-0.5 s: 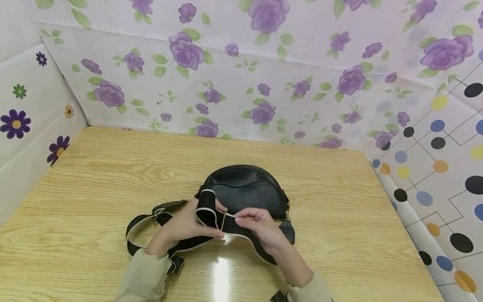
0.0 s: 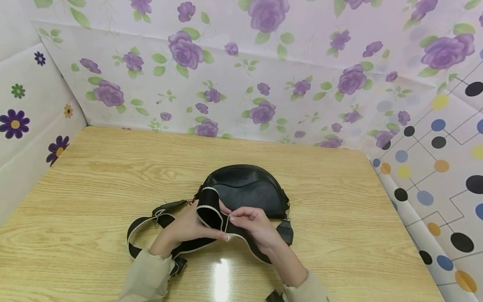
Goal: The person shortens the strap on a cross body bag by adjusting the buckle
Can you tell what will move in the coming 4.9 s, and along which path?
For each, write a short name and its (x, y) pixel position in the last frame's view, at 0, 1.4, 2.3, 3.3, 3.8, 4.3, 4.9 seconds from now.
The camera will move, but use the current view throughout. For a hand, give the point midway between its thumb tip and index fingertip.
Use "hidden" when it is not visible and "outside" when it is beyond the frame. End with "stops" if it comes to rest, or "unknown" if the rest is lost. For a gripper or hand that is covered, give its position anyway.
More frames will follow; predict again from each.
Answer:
right hand: (228, 216) (236, 220) (233, 218) (234, 219) (240, 222) stops

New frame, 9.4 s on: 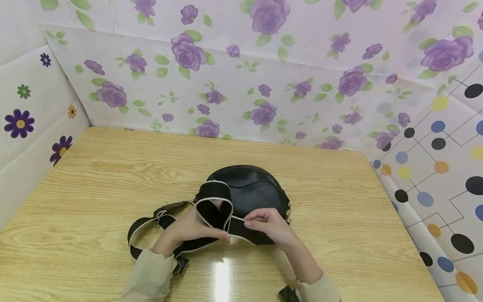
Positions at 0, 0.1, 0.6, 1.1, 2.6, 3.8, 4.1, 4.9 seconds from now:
left hand: (226, 227) (225, 227) (225, 226) (231, 220) (232, 218) (229, 216) stops
right hand: (242, 221) (242, 221) (240, 218) (236, 217) (243, 221) (256, 225) (255, 222) (253, 217)

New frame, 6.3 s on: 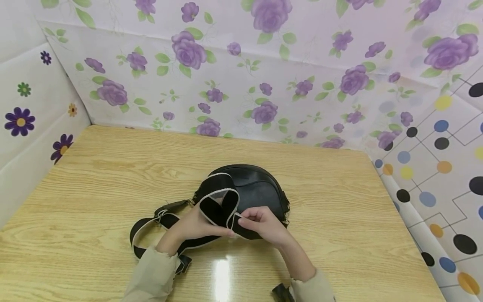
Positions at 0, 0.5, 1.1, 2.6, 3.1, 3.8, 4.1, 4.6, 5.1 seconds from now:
right hand: (236, 222) (235, 222) (248, 226) (245, 217) (239, 220) (240, 221) (239, 221) (242, 220) (242, 216)

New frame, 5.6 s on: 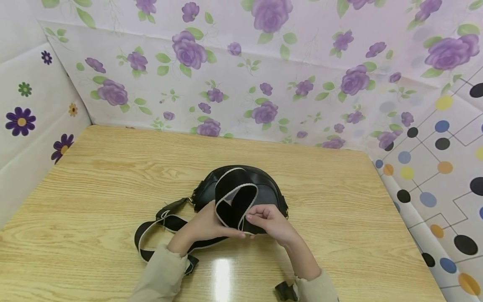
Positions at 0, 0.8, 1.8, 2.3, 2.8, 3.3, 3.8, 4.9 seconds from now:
right hand: (243, 218) (248, 220) (245, 218) (243, 219) (252, 223) (254, 223) (252, 221) (246, 220)

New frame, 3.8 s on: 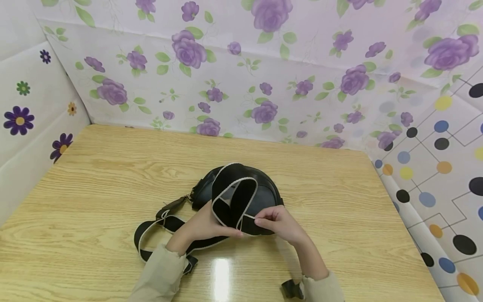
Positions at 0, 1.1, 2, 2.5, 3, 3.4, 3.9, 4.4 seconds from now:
left hand: (241, 214) (244, 220) (244, 219) (244, 223) (245, 225) (243, 225) stops

